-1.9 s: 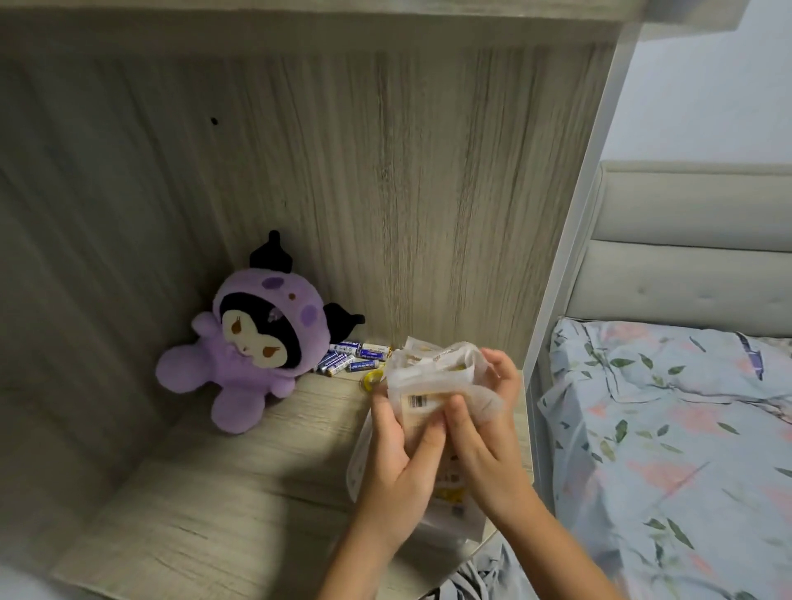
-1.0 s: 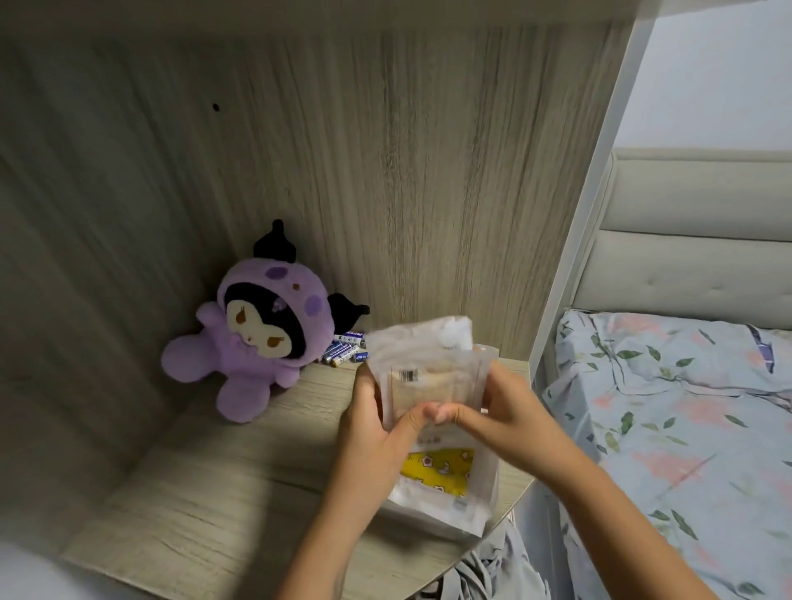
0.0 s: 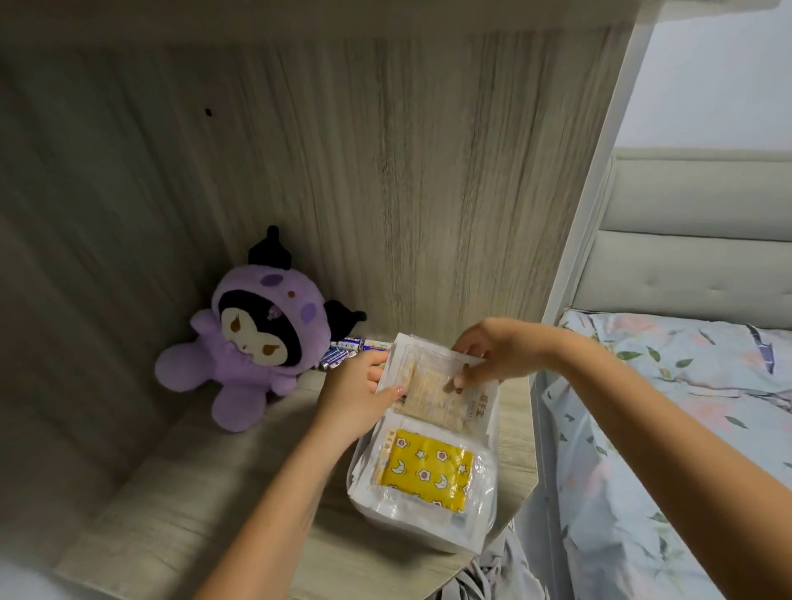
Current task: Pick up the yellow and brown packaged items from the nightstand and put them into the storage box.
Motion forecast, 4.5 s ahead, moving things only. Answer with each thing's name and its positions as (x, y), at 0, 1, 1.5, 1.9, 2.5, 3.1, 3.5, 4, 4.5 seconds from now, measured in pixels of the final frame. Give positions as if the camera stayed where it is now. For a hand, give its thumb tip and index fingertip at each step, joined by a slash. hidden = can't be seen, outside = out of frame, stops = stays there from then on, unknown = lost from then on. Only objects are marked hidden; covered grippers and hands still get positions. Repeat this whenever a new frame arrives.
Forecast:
stack of brown-labelled clear packets: (438, 390) (443, 399) (481, 397) (445, 407) hidden hidden hidden hidden hidden
left hand: (406, 386)/(401, 358) (404, 376)/(407, 346) (501, 371)/(501, 356) (694, 517)/(681, 496) unknown
right hand: (452, 382)/(446, 363) (455, 371)/(451, 359) (583, 415)/(577, 393) outside unknown

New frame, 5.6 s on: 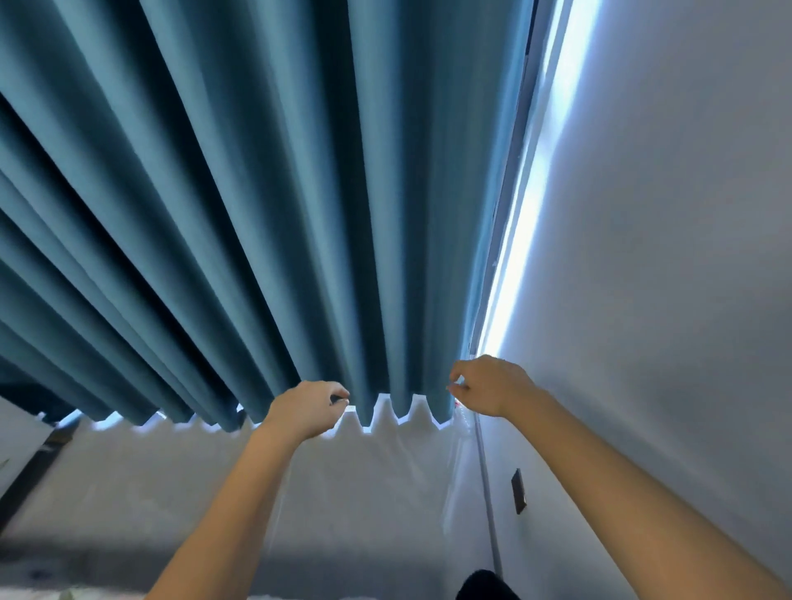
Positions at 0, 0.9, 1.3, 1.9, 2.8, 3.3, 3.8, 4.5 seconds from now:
left hand: (343, 398)/(351, 393) (147, 320)/(146, 320) (9, 337)/(9, 337) outside outside outside outside outside
right hand: (452, 381)/(456, 381) (190, 272)/(191, 274) (58, 292)/(58, 297) outside outside outside outside outside

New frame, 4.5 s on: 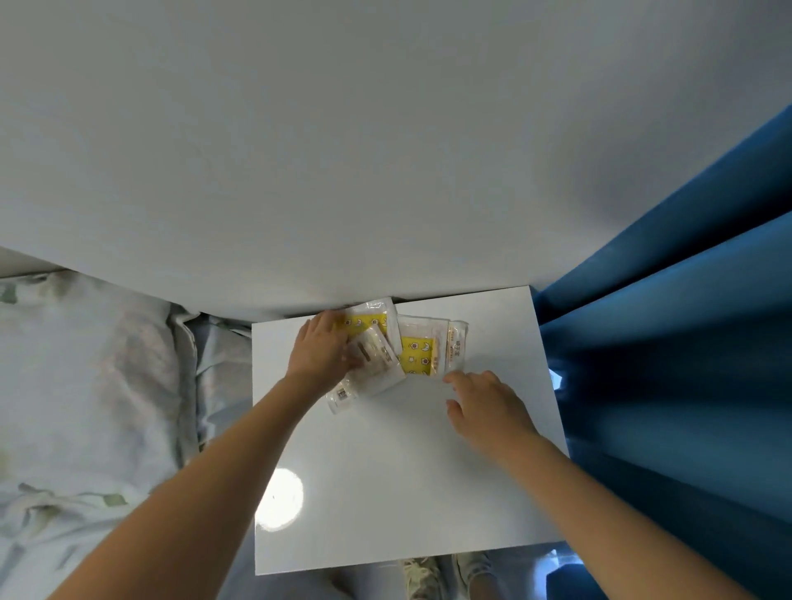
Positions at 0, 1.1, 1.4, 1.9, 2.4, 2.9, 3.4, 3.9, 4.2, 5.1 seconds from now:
bunch of packets with brown label on top: (366, 356) (311, 427) (281, 428) outside hidden hidden hidden hidden hidden hidden
bunch of yellow patterned packets: (427, 348) (403, 351) (412, 387) (324, 544) hidden hidden hidden hidden hidden hidden
left hand: (361, 353)/(350, 320) (303, 426)/(302, 426) (267, 435)/(262, 424) outside unknown
right hand: (444, 390)/(441, 366) (408, 368)/(420, 328) (405, 404)/(413, 375) (288, 587)/(298, 506) unknown

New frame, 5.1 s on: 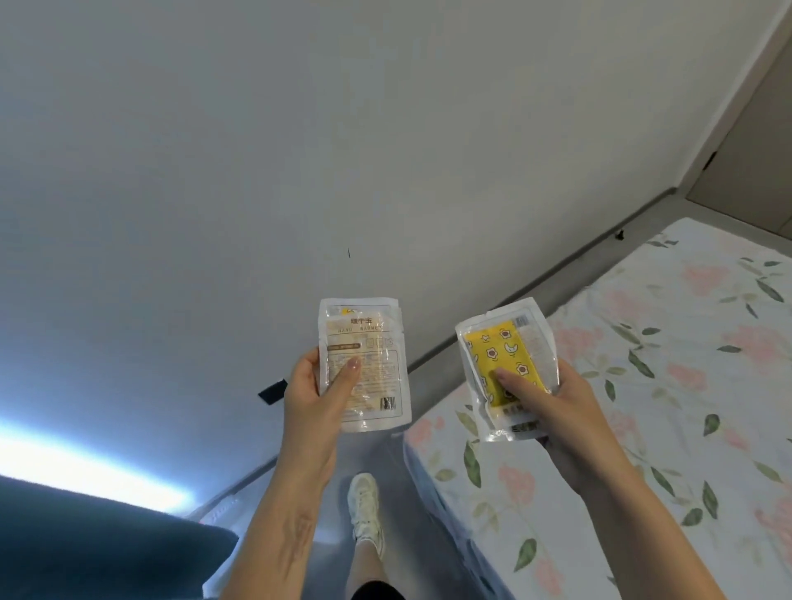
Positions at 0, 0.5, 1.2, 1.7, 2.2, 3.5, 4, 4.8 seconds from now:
bunch of packets with brown label on top: (364, 365) (338, 223) (459, 147) (586, 82) (658, 71) outside outside outside
bunch of yellow patterned packets: (509, 369) (422, 230) (517, 162) (648, 90) (719, 69) outside outside outside
left hand: (357, 358)/(344, 342) (334, 216)/(331, 207) (457, 141)/(455, 136) (584, 77)/(582, 74) (657, 65)/(655, 66) outside outside outside
right hand: (496, 367)/(498, 352) (411, 226)/(421, 219) (510, 159)/(518, 154) (641, 87)/(648, 85) (713, 65)/(721, 66) outside outside outside

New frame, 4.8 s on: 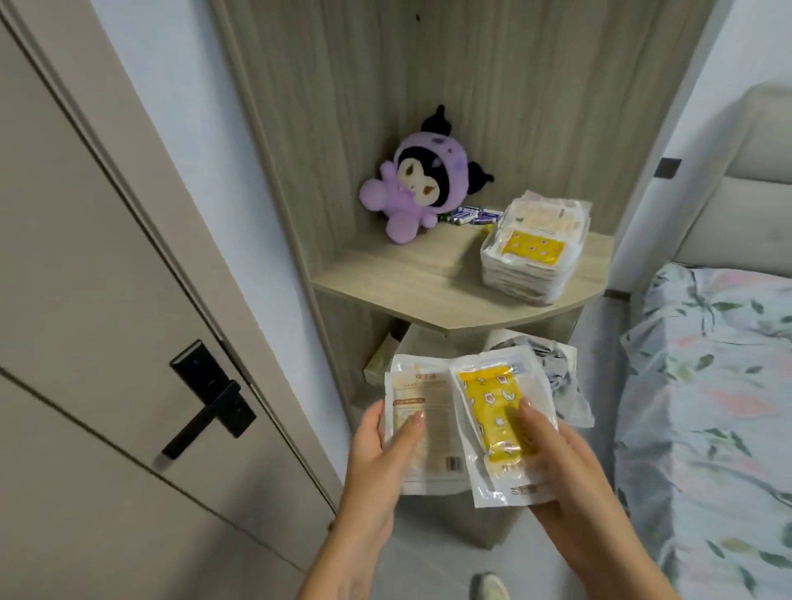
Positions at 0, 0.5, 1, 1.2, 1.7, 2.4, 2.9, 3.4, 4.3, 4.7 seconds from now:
bunch of packets with brown label on top: (427, 424) (524, 271) (541, 179) (551, 177) (538, 198) (596, 168) (539, 219) (561, 178) (544, 219) (543, 222)
bunch of yellow patterned packets: (504, 423) (583, 246) (551, 173) (557, 173) (540, 195) (603, 164) (542, 214) (565, 173) (547, 213) (545, 216)
left hand: (425, 413)/(416, 391) (527, 260)/(525, 253) (581, 175)/(560, 179) (577, 187)/(543, 190) (528, 200)/(531, 187) (506, 200)/(507, 177) (502, 216)/(506, 173) (567, 218)/(570, 217) (506, 188)/(511, 176) (527, 191)/(528, 182)
right hand: (513, 401)/(483, 399) (591, 236)/(571, 241) (561, 181)/(569, 173) (560, 186)/(558, 176) (543, 198)/(535, 195) (604, 159)/(608, 164) (543, 210)/(536, 205) (566, 167)/(559, 168) (544, 209)/(538, 211) (536, 212)/(530, 217)

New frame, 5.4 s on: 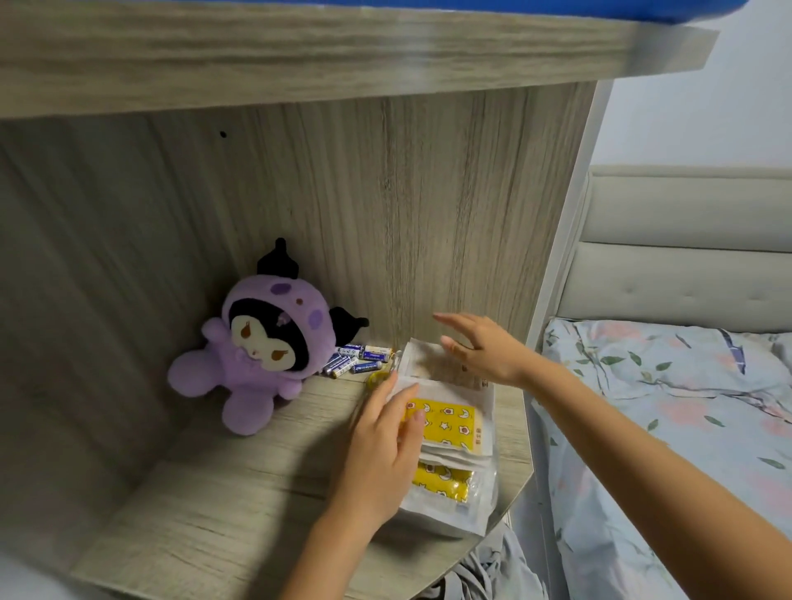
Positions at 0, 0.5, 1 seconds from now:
left hand: (421, 404)/(423, 376) (438, 422)/(442, 376) (469, 506)/(444, 413)
right hand: (439, 338)/(433, 313) (446, 344)/(435, 335) (422, 355)/(410, 344)

